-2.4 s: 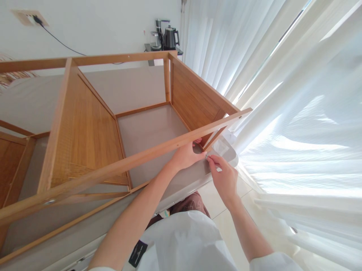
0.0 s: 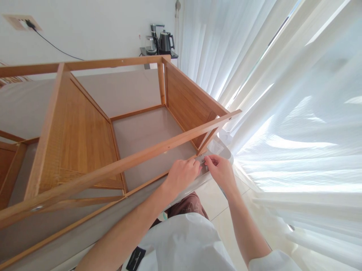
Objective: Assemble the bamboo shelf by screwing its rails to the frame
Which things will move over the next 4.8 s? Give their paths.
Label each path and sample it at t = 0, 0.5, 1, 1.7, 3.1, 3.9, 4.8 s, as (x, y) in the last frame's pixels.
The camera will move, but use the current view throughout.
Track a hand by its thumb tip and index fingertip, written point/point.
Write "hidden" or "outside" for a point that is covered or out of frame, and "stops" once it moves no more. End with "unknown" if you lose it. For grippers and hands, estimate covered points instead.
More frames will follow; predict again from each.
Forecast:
left hand: (199, 166)/(195, 170) (198, 164)/(194, 169) (197, 164)/(193, 168) (196, 163)/(194, 166) (199, 154)/(197, 142) (199, 154)/(197, 143) (200, 163)/(197, 167)
right hand: (206, 156)/(204, 162) (204, 156)/(203, 161) (204, 156)/(203, 162) (203, 166)/(197, 162) (209, 156)/(211, 151) (206, 159)/(203, 158) (207, 157)/(206, 159)

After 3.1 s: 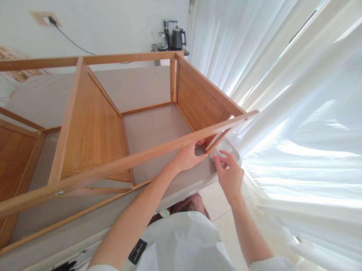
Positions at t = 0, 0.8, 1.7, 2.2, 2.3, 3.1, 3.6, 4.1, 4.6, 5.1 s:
small metal hex key: (213, 157) (212, 160) (212, 163) (210, 161) (209, 161) (212, 167) (214, 164) (212, 156) (213, 157) (211, 159)
left hand: (207, 155)/(205, 143) (206, 155)/(205, 143) (207, 164)/(204, 167) (206, 163)/(201, 169) (206, 164)/(201, 169) (205, 164)/(206, 166) (206, 156)/(204, 143) stops
right hand: (217, 157)/(219, 153) (213, 160)/(209, 158) (215, 158)/(213, 160) (213, 159)/(212, 161) (213, 159)/(212, 161) (211, 165)/(205, 160) (212, 161)/(207, 159) (215, 159)/(215, 152) (217, 158)/(215, 157) (210, 159)/(208, 159)

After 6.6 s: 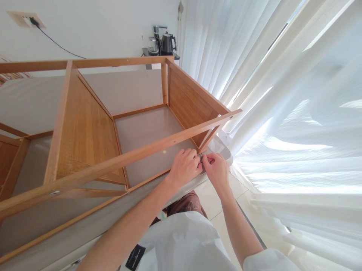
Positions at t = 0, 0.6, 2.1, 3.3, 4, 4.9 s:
left hand: (198, 162)/(196, 165) (197, 161)/(195, 165) (203, 152)/(198, 141) (202, 152)/(199, 141) (203, 152)/(199, 140) (201, 162)/(197, 163)
right hand: (205, 155)/(203, 160) (205, 155)/(204, 160) (207, 155)/(206, 148) (206, 159)/(205, 154) (208, 159)/(206, 160) (205, 154)/(204, 160)

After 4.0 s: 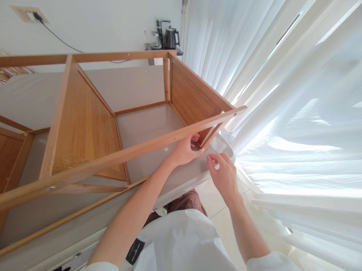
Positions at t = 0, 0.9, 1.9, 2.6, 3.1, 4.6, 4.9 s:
left hand: (204, 150)/(200, 139) (202, 161)/(198, 162) (200, 158)/(196, 162) (197, 158)/(196, 162) (204, 150)/(199, 140) stops
right hand: (210, 158)/(207, 158) (206, 153)/(205, 158) (206, 152)/(205, 158) (204, 160)/(199, 158) (203, 160)/(198, 157) (213, 153)/(213, 149) (208, 155)/(208, 151)

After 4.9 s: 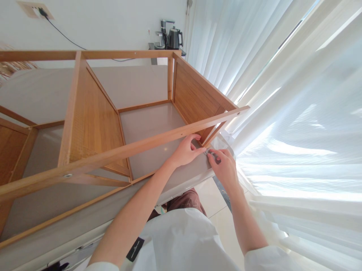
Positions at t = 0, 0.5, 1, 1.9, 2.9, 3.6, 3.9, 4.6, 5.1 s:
small metal hex key: (209, 154) (207, 153) (207, 155) (205, 155) (204, 153) (205, 160) (203, 158) (207, 152) (209, 150)
left hand: (205, 148)/(201, 139) (205, 148)/(201, 138) (206, 148)/(202, 139) (198, 157)/(196, 160) (197, 156)/(195, 159) (205, 149)/(200, 135) (207, 147)/(202, 136) stops
right hand: (209, 154)/(209, 150) (207, 154)/(205, 153) (208, 156)/(207, 157) (207, 151)/(206, 157) (208, 154)/(207, 152) (202, 157)/(198, 157) (199, 157)/(197, 157) (208, 153)/(206, 153) (214, 148)/(217, 144)

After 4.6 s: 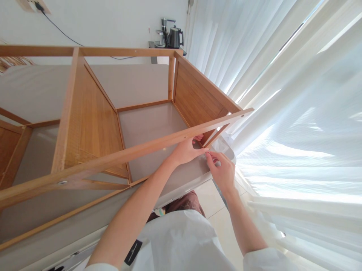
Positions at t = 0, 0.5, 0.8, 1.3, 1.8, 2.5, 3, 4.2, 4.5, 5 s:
left hand: (208, 150)/(204, 138) (208, 150)/(204, 139) (208, 150)/(203, 139) (208, 150)/(204, 139) (208, 149)/(204, 139) (207, 158)/(201, 157) (201, 160)/(196, 163) (199, 159)/(196, 162) (200, 159)/(197, 162) (205, 149)/(201, 136)
right hand: (209, 155)/(206, 155) (214, 151)/(217, 146) (219, 151)/(217, 149) (216, 155)/(214, 151) (207, 156)/(205, 155) (215, 154)/(211, 156) (208, 154)/(206, 160) (207, 152)/(206, 159) (208, 160)/(206, 153) (203, 159)/(201, 158)

